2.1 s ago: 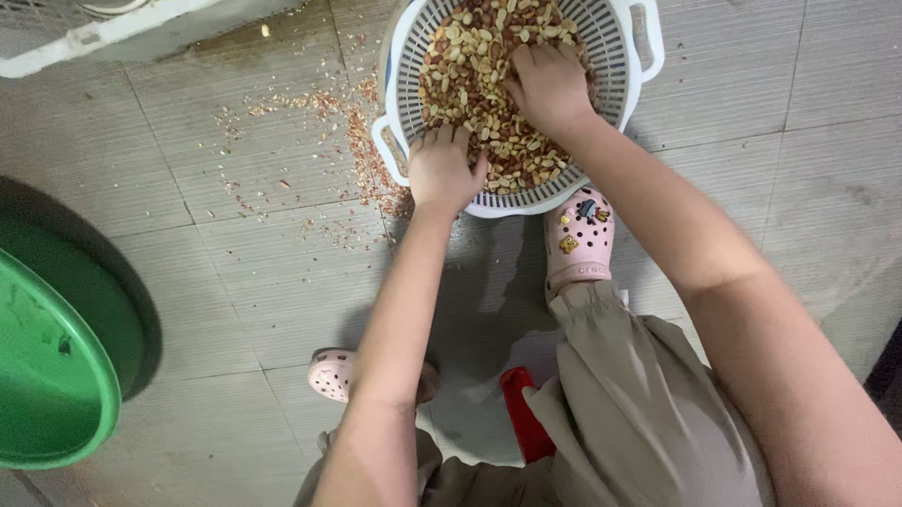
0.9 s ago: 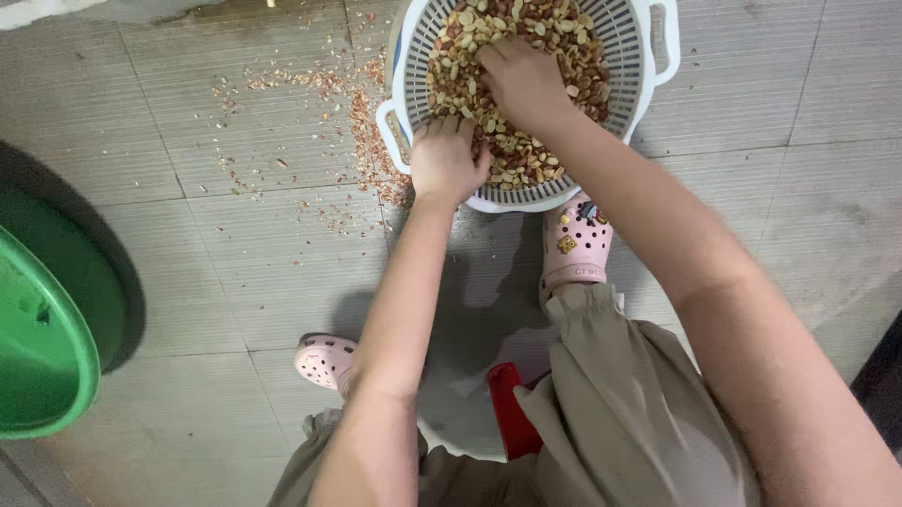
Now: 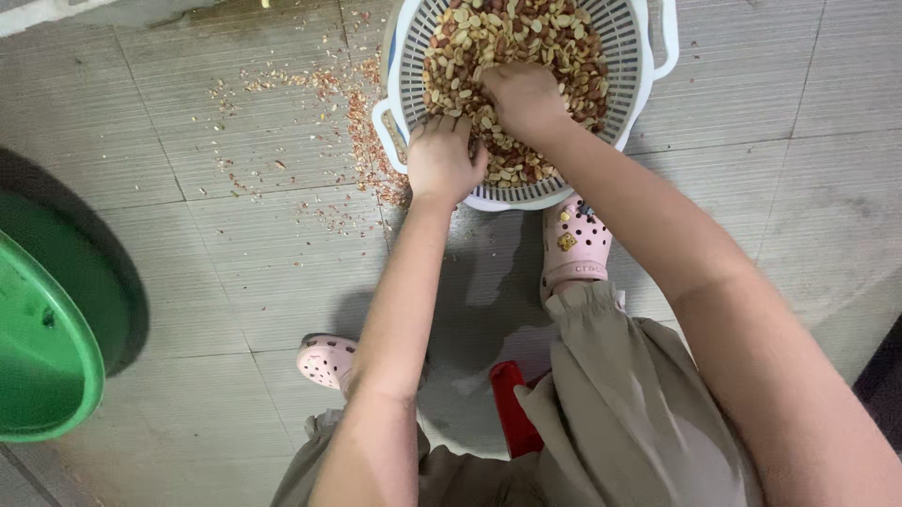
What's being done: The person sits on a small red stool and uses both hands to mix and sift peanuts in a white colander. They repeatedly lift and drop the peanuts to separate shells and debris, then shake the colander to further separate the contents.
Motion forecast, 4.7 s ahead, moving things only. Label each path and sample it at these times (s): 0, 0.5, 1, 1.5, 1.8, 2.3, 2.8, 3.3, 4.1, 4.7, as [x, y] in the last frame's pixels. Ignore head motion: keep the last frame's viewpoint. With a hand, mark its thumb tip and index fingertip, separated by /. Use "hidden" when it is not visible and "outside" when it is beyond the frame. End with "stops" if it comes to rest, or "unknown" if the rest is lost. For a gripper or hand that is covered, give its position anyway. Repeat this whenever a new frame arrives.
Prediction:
pile of peanuts: [516, 83] [515, 84] [514, 85] [514, 83] [513, 83] [507, 85] [507, 80] [505, 76] [502, 82] [498, 85]
right hand: [493, 93]/[491, 88] [479, 83]/[460, 62] [484, 92]/[477, 73] [499, 79]/[516, 76] [529, 76]/[515, 49] [527, 40]/[539, 31] [489, 101]/[507, 65] [522, 137]/[514, 86] [487, 133]/[481, 69] [494, 75]/[509, 66]

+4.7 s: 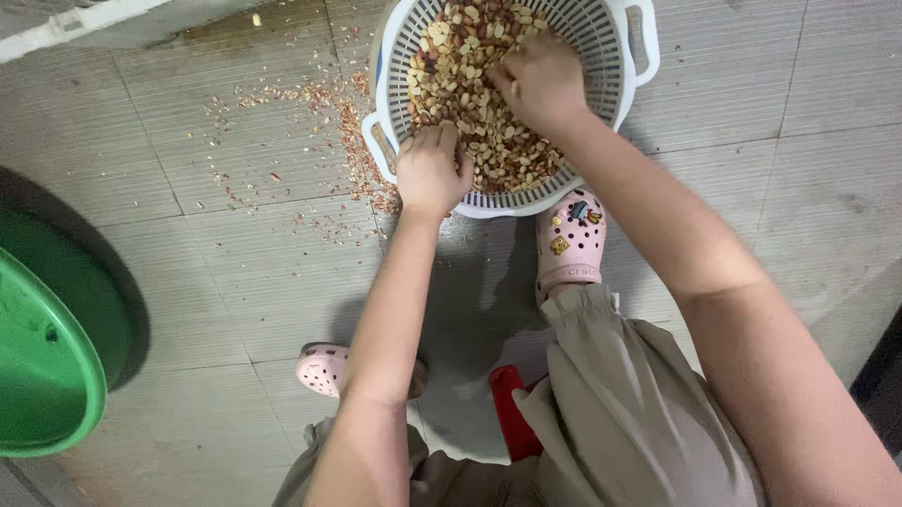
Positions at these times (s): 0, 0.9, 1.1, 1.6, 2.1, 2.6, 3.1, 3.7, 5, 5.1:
right hand: [485, 83]/[500, 73] [499, 136]/[481, 92] [519, 118]/[505, 95] [526, 106]/[557, 68] [498, 68]/[514, 59] [481, 153]/[464, 114] [488, 138]/[477, 103] [475, 47]/[477, 16] [474, 112]/[480, 94] [479, 113]/[480, 93]

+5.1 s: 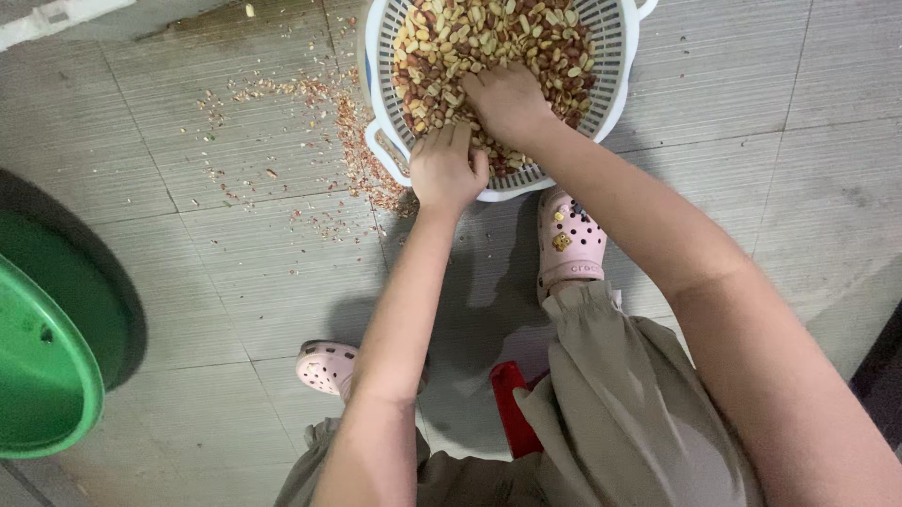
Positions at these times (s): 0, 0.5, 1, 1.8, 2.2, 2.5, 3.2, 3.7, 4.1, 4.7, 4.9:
right hand: [478, 106]/[479, 85] [477, 64]/[484, 61] [431, 106]/[420, 86] [478, 85]/[486, 76] [493, 62]/[503, 70] [473, 63]/[473, 51] [472, 83]/[455, 60] [558, 11]/outside [556, 55]/[571, 32] [528, 52]/[547, 21] [545, 56]/[543, 19]

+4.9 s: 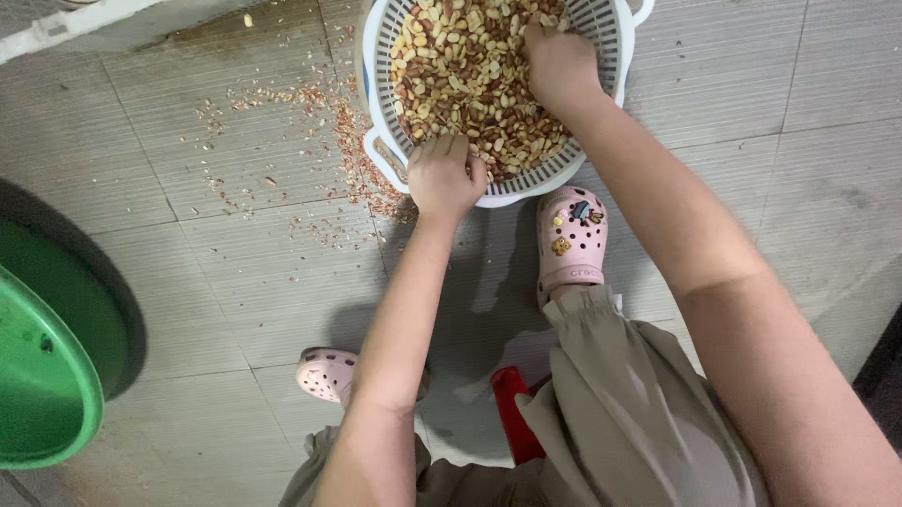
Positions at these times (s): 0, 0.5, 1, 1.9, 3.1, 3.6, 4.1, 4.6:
right hand: [542, 62]/[540, 25] [517, 56]/[519, 39] [503, 92]/[499, 70] [493, 94]/[494, 81] [500, 123]/[490, 100] [498, 94]/[510, 96] [541, 49]/[547, 21] [554, 66]/[553, 39]

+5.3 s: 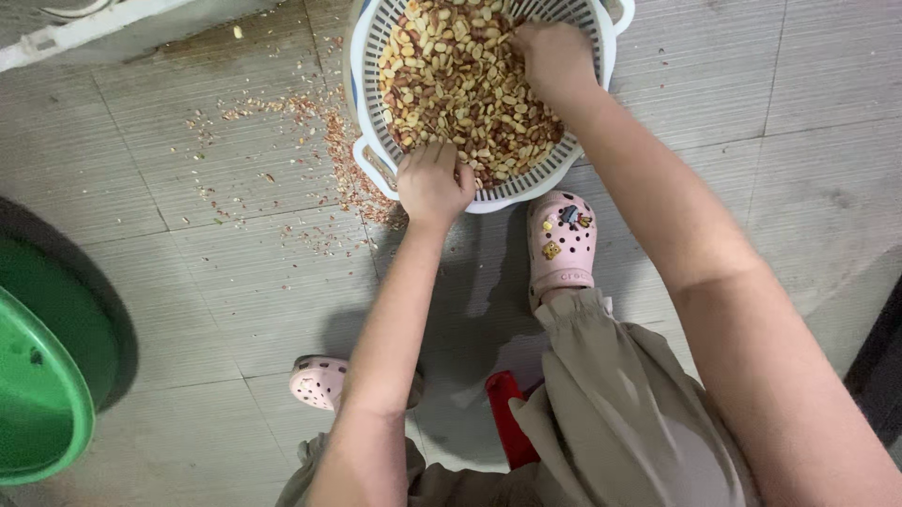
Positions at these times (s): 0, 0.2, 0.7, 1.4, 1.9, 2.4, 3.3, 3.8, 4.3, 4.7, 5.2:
right hand: [518, 37]/[521, 38] [515, 54]/[523, 48] [523, 111]/[526, 102] [503, 67]/[505, 42] [498, 110]/[512, 94] [508, 106]/[504, 91] [496, 117]/[487, 102] [480, 108]/[487, 104] [489, 102]/[474, 76] [490, 62]/[495, 64] [489, 135]/[510, 59]

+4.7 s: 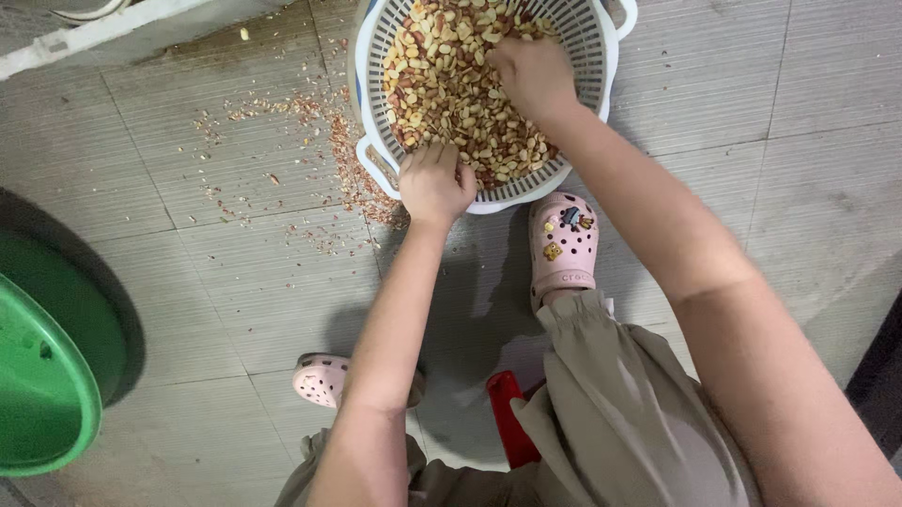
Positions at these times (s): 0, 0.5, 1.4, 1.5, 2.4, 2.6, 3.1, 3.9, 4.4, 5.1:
right hand: [494, 63]/[499, 65] [492, 136]/[514, 60] [487, 161]/[455, 106] [488, 153]/[456, 106] [504, 114]/[493, 93] [494, 89]/[500, 83] [499, 74]/[509, 73] [491, 129]/[483, 116] [499, 83]/[504, 66] [477, 155]/[454, 101]

